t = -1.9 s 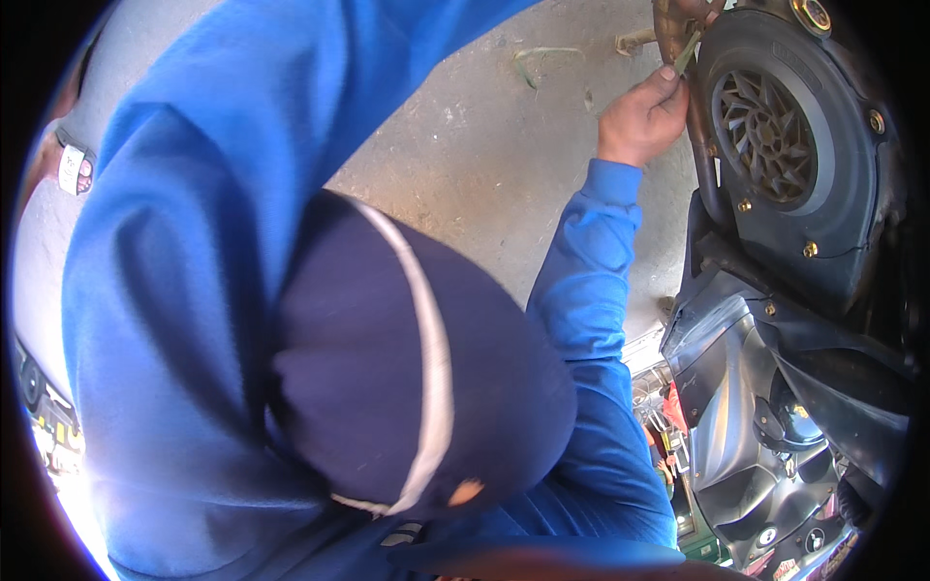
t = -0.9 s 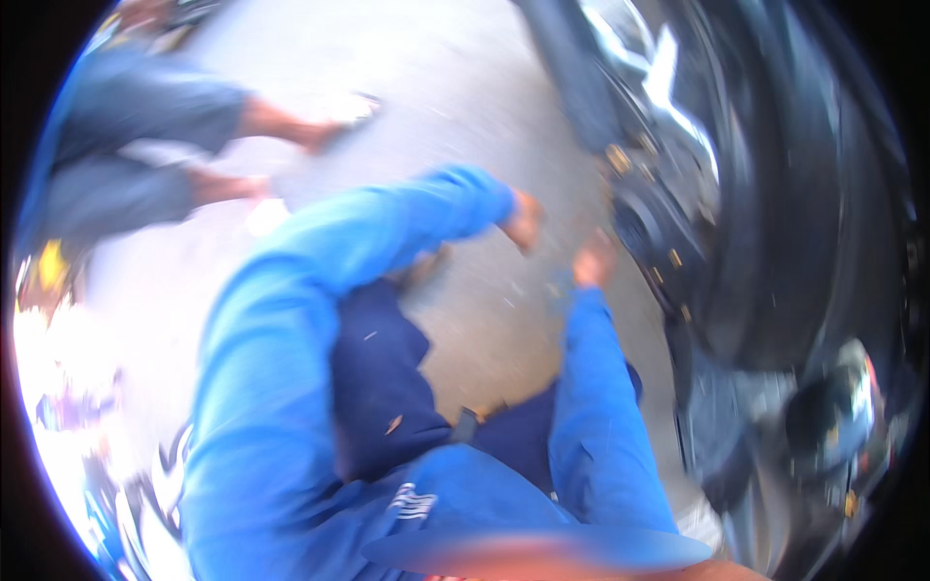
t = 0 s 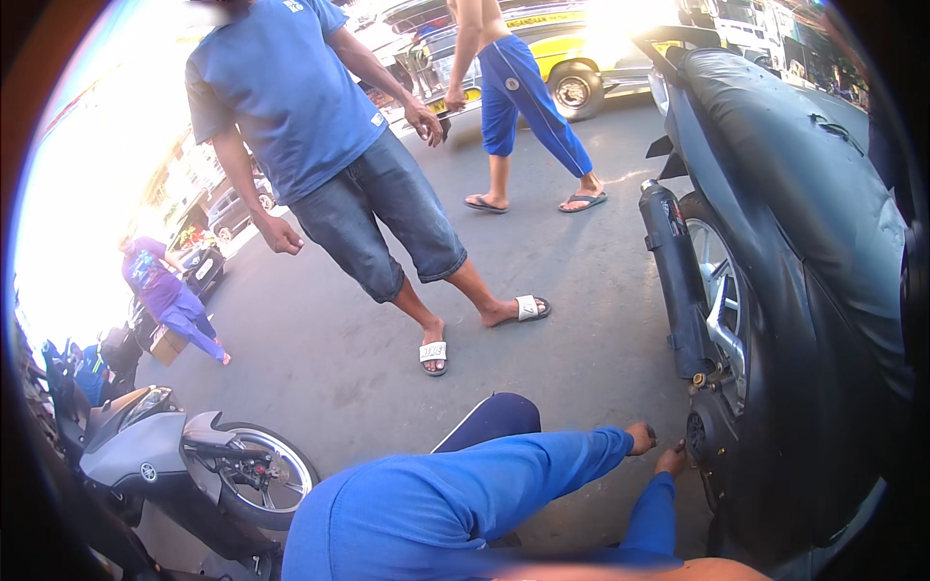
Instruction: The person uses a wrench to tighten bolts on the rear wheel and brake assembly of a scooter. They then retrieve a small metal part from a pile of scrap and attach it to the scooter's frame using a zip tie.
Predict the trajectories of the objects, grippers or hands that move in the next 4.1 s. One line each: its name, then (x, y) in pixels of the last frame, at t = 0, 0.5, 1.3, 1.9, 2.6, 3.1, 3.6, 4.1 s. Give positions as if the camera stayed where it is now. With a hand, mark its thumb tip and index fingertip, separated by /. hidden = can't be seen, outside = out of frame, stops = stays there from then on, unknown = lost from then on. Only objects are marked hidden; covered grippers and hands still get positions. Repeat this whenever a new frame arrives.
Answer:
green plastic twine: hidden (673, 461) (667, 457) (677, 432) (680, 447) (685, 445) (691, 435) hidden
left hand: (656, 442)/(650, 440) (689, 444)/(687, 442) (685, 435)/(687, 433) (649, 460)/(646, 459) (623, 500)/(616, 500) (687, 441)/(687, 443) (685, 444)/(683, 445) (684, 407)/(681, 411)
right hand: (682, 438)/(675, 446) (667, 465)/(655, 475) (633, 479)/(623, 500) (684, 467)/(670, 473) (667, 456)/(654, 462) (660, 463)/(647, 479) (681, 466)/(683, 454) (642, 507)/(634, 512)

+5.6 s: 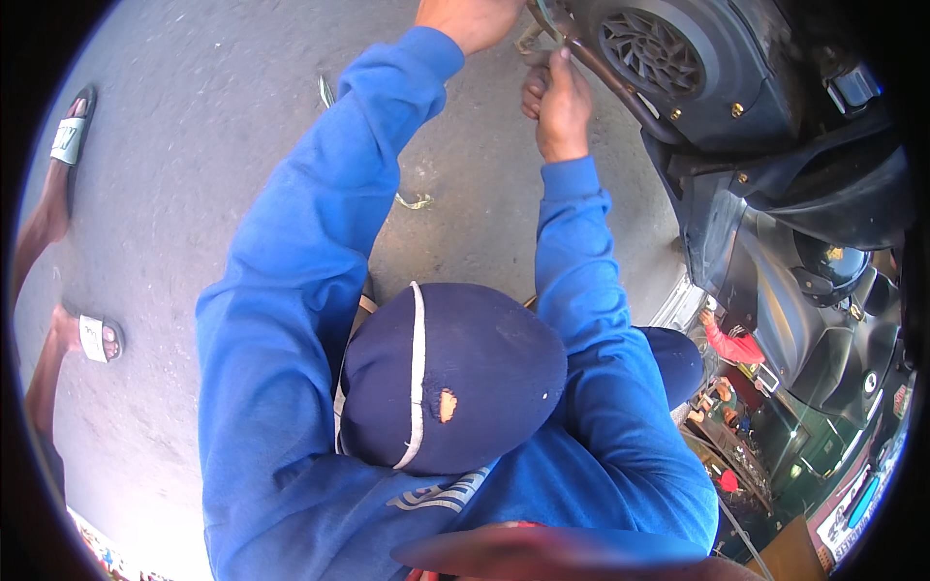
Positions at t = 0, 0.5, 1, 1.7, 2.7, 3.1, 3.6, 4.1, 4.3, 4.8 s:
green plastic twine: (549, 20) hidden hidden hidden hidden (485, 39) (486, 38) (489, 60) (490, 69) (476, 48)
left hand: outside outside outside outside outside/(528, 2) outside outside (514, 2)/(522, 15) outside/(526, 2) outside
right hand: (556, 53)/(529, 65) (551, 19)/(535, 22) outside outside (538, 2)/outside outside outside (538, 2)/outside (542, 1)/outside outside

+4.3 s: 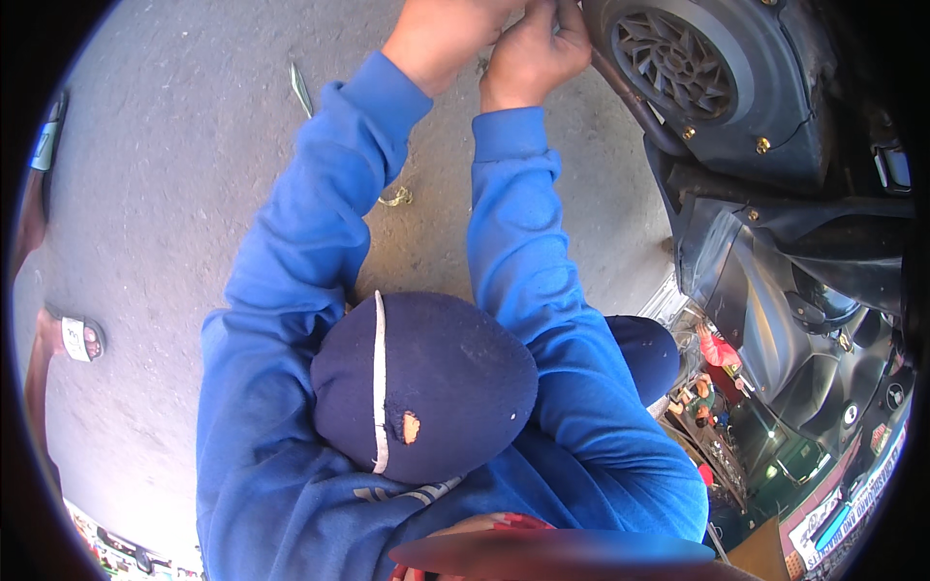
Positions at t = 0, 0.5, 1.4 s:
green plastic twine: (482, 61) (468, 36) hidden
right hand: outside outside (536, 4)/outside

